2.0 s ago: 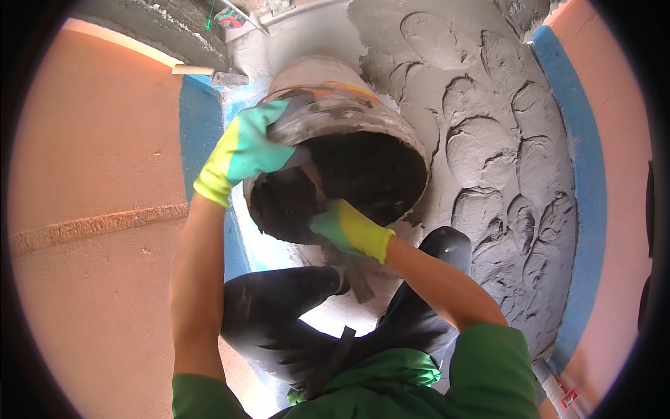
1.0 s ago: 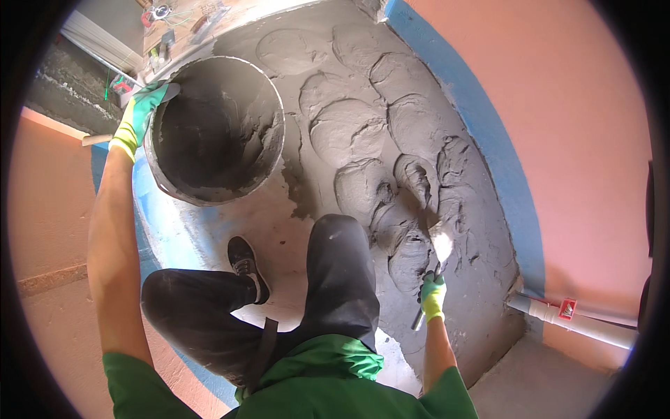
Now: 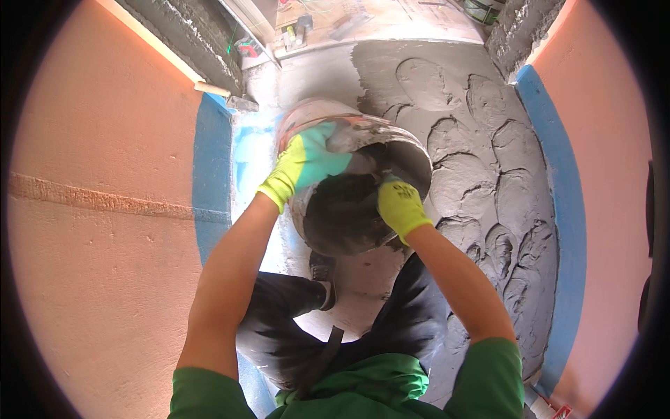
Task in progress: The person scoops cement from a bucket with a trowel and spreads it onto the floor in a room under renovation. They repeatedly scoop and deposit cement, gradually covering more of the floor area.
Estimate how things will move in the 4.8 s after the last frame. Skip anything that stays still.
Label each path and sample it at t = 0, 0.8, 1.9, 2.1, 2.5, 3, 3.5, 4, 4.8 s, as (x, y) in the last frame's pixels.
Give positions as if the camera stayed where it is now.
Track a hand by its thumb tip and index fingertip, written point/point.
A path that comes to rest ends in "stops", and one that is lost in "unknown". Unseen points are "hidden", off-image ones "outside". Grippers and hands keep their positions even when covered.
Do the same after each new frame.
white cement bucket: (354, 178) (354, 176) (361, 154) (375, 162) (357, 148) (343, 135) (344, 137) (343, 133) (364, 147)
round ladle scoop with dark handle: (379, 168) (379, 232) (482, 362) (514, 379) outside (466, 414) (447, 388) outside (359, 418)
left hand: (347, 159)/(338, 142) (355, 146)/(342, 122) (295, 90)/(301, 87) (311, 91)/(316, 87) (294, 84)/(300, 77) (273, 77)/(281, 72) (272, 80)/(282, 74) (272, 67)/(277, 59) (294, 77)/(299, 72)
right hand: (383, 195)/(381, 194) (411, 242)/(409, 236) (466, 362)/(463, 362) (499, 382)/(495, 380) outside/(492, 417) (443, 410)/(442, 407) (428, 388)/(425, 387) outside (354, 396)/(349, 397)

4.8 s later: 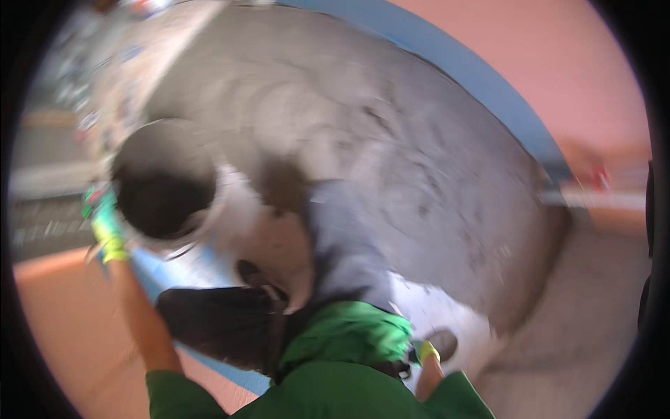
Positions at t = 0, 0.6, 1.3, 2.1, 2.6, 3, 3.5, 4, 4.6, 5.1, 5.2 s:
white cement bucket: (167, 185) (178, 202) (130, 180) (140, 172) (138, 178) (141, 189) (140, 189) (141, 189) (138, 176) (154, 177) (156, 176)
rectangular trowel with wooden handle: (110, 139) (110, 139) (110, 139) (110, 139) (110, 139) (110, 139) (110, 139) (105, 126) (99, 87) (170, 95) (186, 115)
left hand: (108, 193)/(110, 186) (138, 181)/(135, 175) (92, 188)/(92, 179) (99, 200)/(103, 196) (104, 192)/(108, 190) (107, 203)/(107, 194) (103, 194)/(107, 193) (103, 193)/(108, 194) (101, 186)/(109, 190) (113, 165)/(118, 174) (116, 160)/(120, 170)
right hand: (414, 336)/(412, 339) (412, 172)/(407, 174) (316, 170)/(320, 163) (348, 177)/(351, 171) (232, 84)/(234, 90) (118, 115)/(121, 115) (125, 155)/(125, 151) (104, 119)/(107, 119) (117, 101)/(127, 99) (211, 107)/(216, 97) (223, 117)/(228, 107)

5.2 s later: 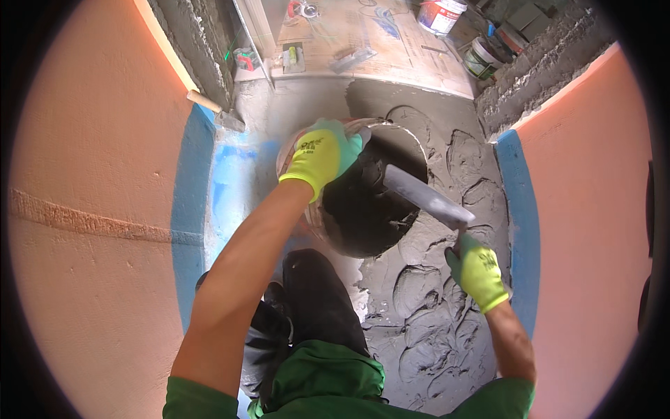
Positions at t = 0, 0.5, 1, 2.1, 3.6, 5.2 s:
white cement bucket: (358, 189) (360, 190) (363, 195) (361, 207) (347, 180) (346, 203)
rectangular trowel with wooden handle: (434, 204) (425, 187) (403, 225) (339, 284) (473, 192) (324, 231)
left hand: (361, 135)/(342, 136) (413, 180)/(392, 166) (409, 176)/(385, 160) (340, 183)/(329, 164) (298, 140)/(284, 142) (318, 179)/(316, 154)
right hand: (451, 249)/(460, 249) (427, 214)/(427, 209) (411, 245)/(416, 247) (351, 278)/(341, 298) (458, 242)/(455, 239) (318, 226)/(315, 233)

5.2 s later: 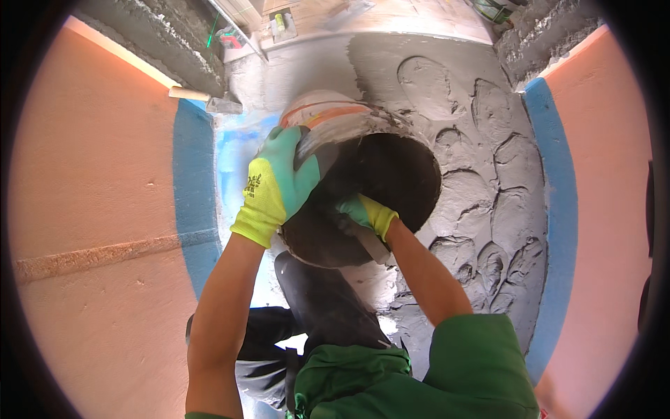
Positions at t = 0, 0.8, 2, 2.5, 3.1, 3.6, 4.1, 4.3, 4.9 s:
white cement bucket: (354, 183) (361, 154) (362, 175) (369, 175) (354, 171) (368, 181) (366, 182) (367, 181) (356, 181)
rectangular trowel with wooden handle: (340, 209) (479, 217) (417, 171) (402, 151) (333, 172) (318, 220) (382, 201) (395, 178) (334, 137)
left hand: (313, 161)/(305, 131) (306, 99)/(286, 103) (284, 136)/(285, 124) (294, 138)/(294, 126) (273, 144)/(274, 140) (294, 141)/(296, 125) (313, 145)/(301, 130) (310, 143)/(301, 128) (296, 147)/(295, 129)
right hand: (332, 206)/(330, 213) (449, 302)/(452, 292) (413, 181)/(407, 167) (388, 157)/(382, 168) (340, 219)/(339, 200) (347, 262)/(340, 237) (374, 215)/(369, 206) (388, 181)/(387, 171) (313, 151)/(311, 158)

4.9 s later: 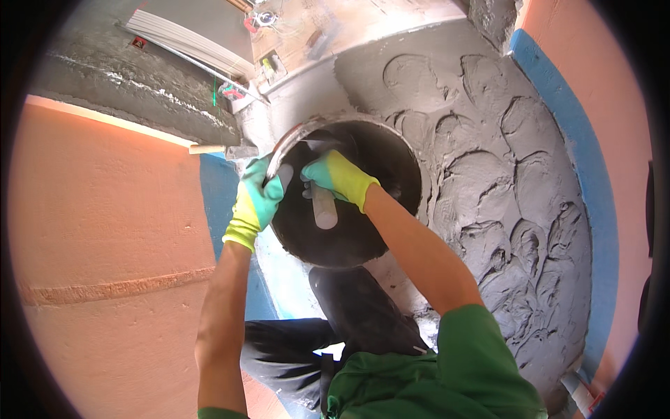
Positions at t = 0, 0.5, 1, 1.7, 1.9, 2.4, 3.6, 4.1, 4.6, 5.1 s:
rectangular trowel with wooden handle: (319, 157) (315, 213) (362, 175) (330, 160) (320, 164) (308, 199) (314, 164) (325, 194) (327, 153) (339, 174)
left hand: (282, 174)/(281, 160) (288, 170)/(285, 160) (292, 166)/(285, 159) (285, 175)/(286, 161) (285, 176)/(287, 161) (287, 175)/(287, 162) (277, 160)/(280, 153) (281, 160)/(278, 162) (286, 164)/(284, 165) (286, 162)/(282, 157)
right hand: (303, 174)/(304, 180) (331, 235)/(327, 226) (359, 174)/(354, 171) (316, 162)/(313, 165) (308, 175)/(307, 176) (319, 221)/(319, 214) (321, 187)/(324, 187) (334, 209)/(337, 207) (334, 175)/(340, 177) (345, 193)/(346, 198)

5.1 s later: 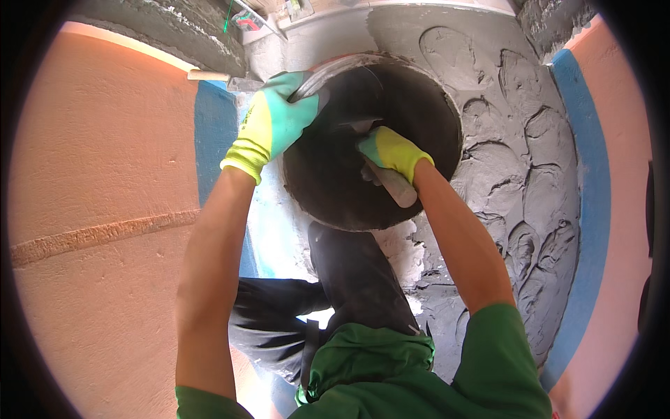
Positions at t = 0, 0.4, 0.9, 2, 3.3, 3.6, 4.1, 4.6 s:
white cement bucket: (372, 141) (375, 143) (374, 145) (384, 152) (396, 157) (391, 162) (393, 156) (379, 123)
rectangular trowel with wooden handle: (361, 126) (364, 101) (376, 119) (388, 140) (397, 184) (376, 192) (386, 223) (520, 226)
left hand: (314, 98)/(309, 92) (319, 103)/(313, 94) (325, 113)/(318, 95) (352, 122)/(337, 109) (361, 134)/(349, 106) (346, 136)/(339, 112) (348, 118)/(332, 105) (323, 74)/(311, 76)
right hand: (365, 148)/(362, 154) (366, 123)/(367, 129) (368, 140)/(369, 150) (380, 142)/(378, 140) (391, 187)/(391, 194) (367, 201)/(365, 206) (398, 241)/(394, 249) (489, 306)/(496, 297)

